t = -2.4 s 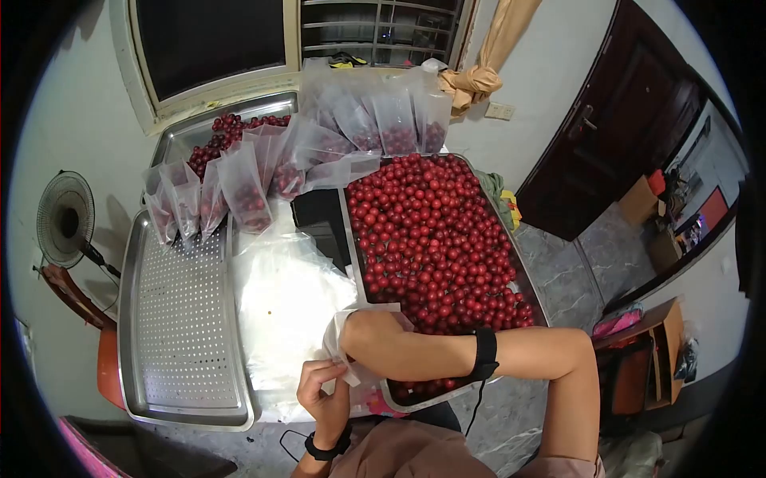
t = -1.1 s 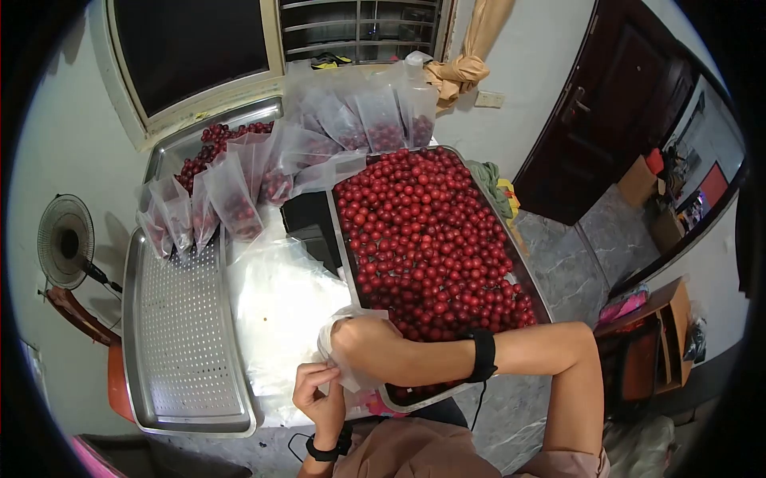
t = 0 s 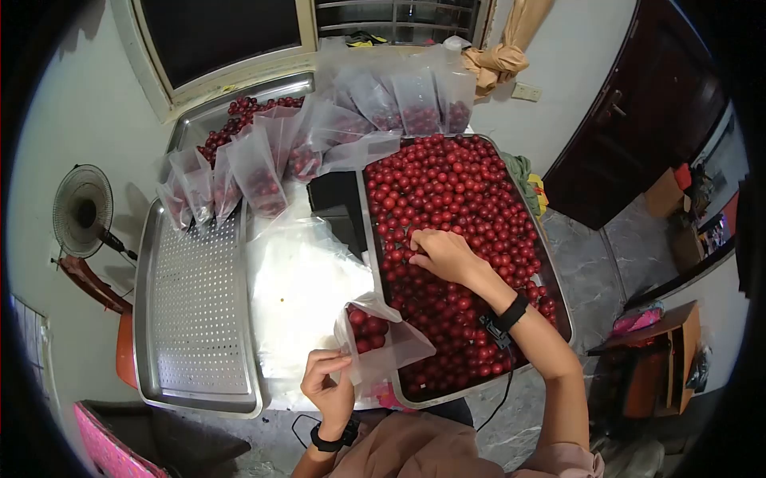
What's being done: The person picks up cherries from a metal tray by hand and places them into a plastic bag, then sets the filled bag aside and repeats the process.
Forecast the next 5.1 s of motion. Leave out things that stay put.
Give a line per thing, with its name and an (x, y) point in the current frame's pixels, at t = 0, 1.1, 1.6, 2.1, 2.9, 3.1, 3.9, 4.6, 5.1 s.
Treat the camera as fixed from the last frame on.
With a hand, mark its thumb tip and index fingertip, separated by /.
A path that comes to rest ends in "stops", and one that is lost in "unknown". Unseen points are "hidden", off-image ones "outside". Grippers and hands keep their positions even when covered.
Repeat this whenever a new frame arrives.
translucent plastic bag of cherries: (377, 341) (360, 347) (358, 336) (376, 337) (377, 330) (375, 340) (367, 342) (320, 290) (322, 293)
left hand: (354, 359)/(346, 362) (352, 361)/(345, 358) (349, 356)/(343, 353) (355, 361)/(341, 343) (375, 357)/(361, 317) (380, 357)/(357, 316) (348, 368)/(342, 360) (293, 315)/(295, 303) (304, 329)/(305, 320)
right hand: (414, 258)/(420, 246) (376, 347)/(369, 333) (377, 328)/(361, 318) (396, 304)/(381, 296) (394, 293)/(392, 289) (393, 296)/(394, 293) (393, 295)/(388, 293) (366, 270)/(370, 268) (395, 257)/(388, 253)

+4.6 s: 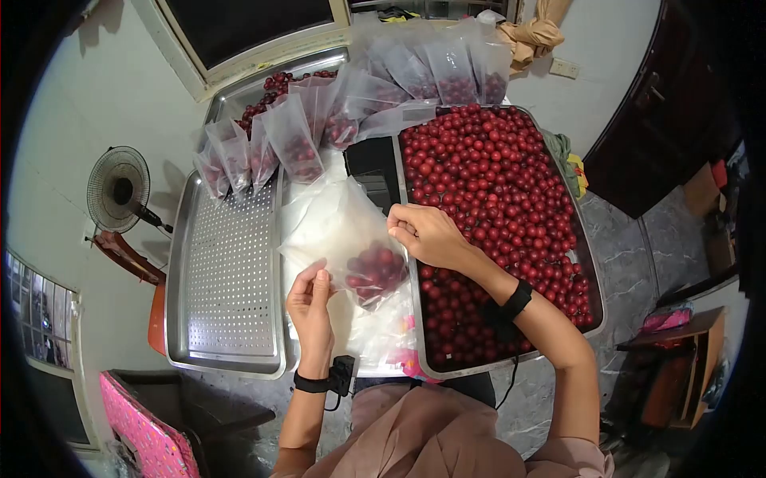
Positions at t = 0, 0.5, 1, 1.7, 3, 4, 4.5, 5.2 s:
translucent plastic bag of cherries: (351, 249) (353, 252) (358, 262) (357, 253) (376, 278) (379, 283) (387, 285) (392, 285)
left hand: (321, 273)/(325, 262) (331, 287)/(334, 278) (340, 297)/(341, 291) (331, 296)/(338, 288) (358, 308)/(358, 299) (365, 310)/(357, 297) (365, 315)/(357, 317) (366, 311)/(355, 315)
right hand: (397, 230)/(402, 228) (426, 217)/(419, 214) (438, 262)/(435, 255) (432, 278)/(434, 264) (523, 184)/(522, 173) (406, 299)/(385, 272) (395, 300)/(388, 290) (469, 164)/(470, 161)

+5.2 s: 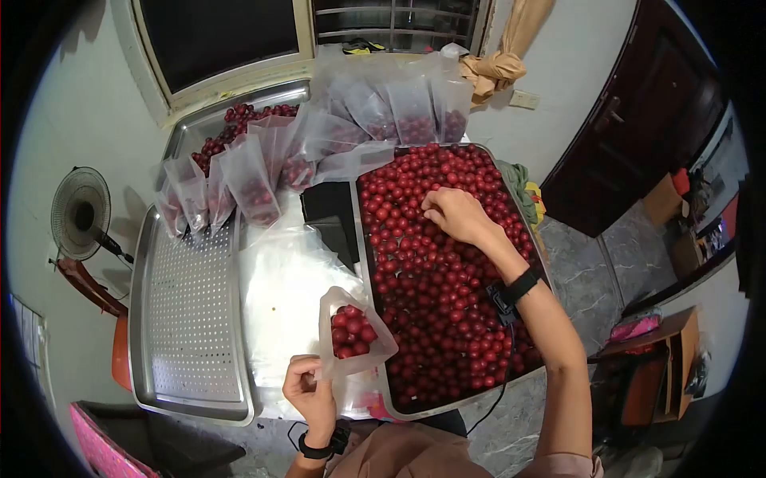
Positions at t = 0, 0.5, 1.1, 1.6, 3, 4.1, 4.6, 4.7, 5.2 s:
translucent plastic bag of cherries: (353, 337) (361, 340) (362, 336) (347, 337) (354, 334) (360, 340) (343, 336) (342, 335) (342, 324)
dark red cherry: hidden hidden hidden hidden hidden (406, 208) (338, 344) hidden hidden
right hand: (426, 212)/(428, 207) (423, 224)/(427, 210) (412, 218)/(416, 200) (377, 366)/(354, 358) (423, 210)/(415, 203) (410, 216)/(406, 201) (360, 360)/(346, 339) (372, 355)/(348, 341) (348, 358)/(348, 352)

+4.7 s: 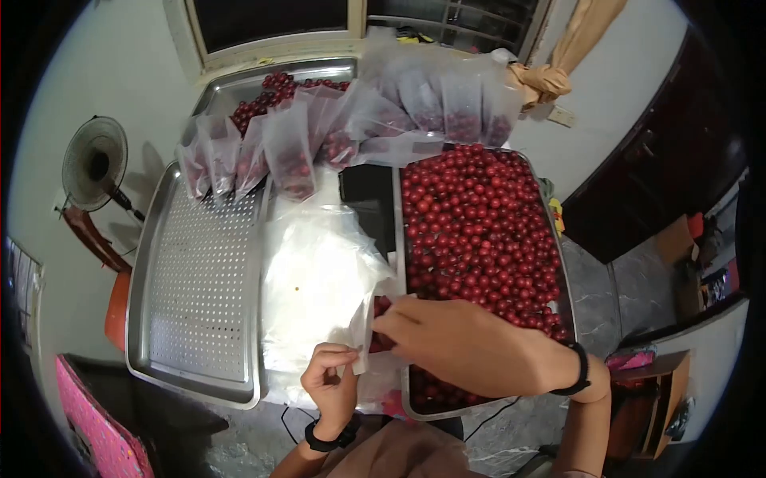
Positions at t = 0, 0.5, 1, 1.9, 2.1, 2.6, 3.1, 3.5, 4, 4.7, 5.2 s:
translucent plastic bag of cherries: (376, 327) (378, 316) (378, 315) (387, 330) (389, 329) (393, 331) (376, 327) (380, 329) (378, 327) (384, 325) (394, 328)
right hand: (420, 354)/(401, 338) (385, 353)/(388, 348) (390, 350)/(388, 342) (492, 204)/(485, 194) (480, 204)/(474, 190) (482, 200)/(481, 188) (445, 362)/(421, 343) (384, 344)/(381, 332) (396, 345)/(388, 335) (494, 225)/(494, 215) (488, 228)/(496, 214)

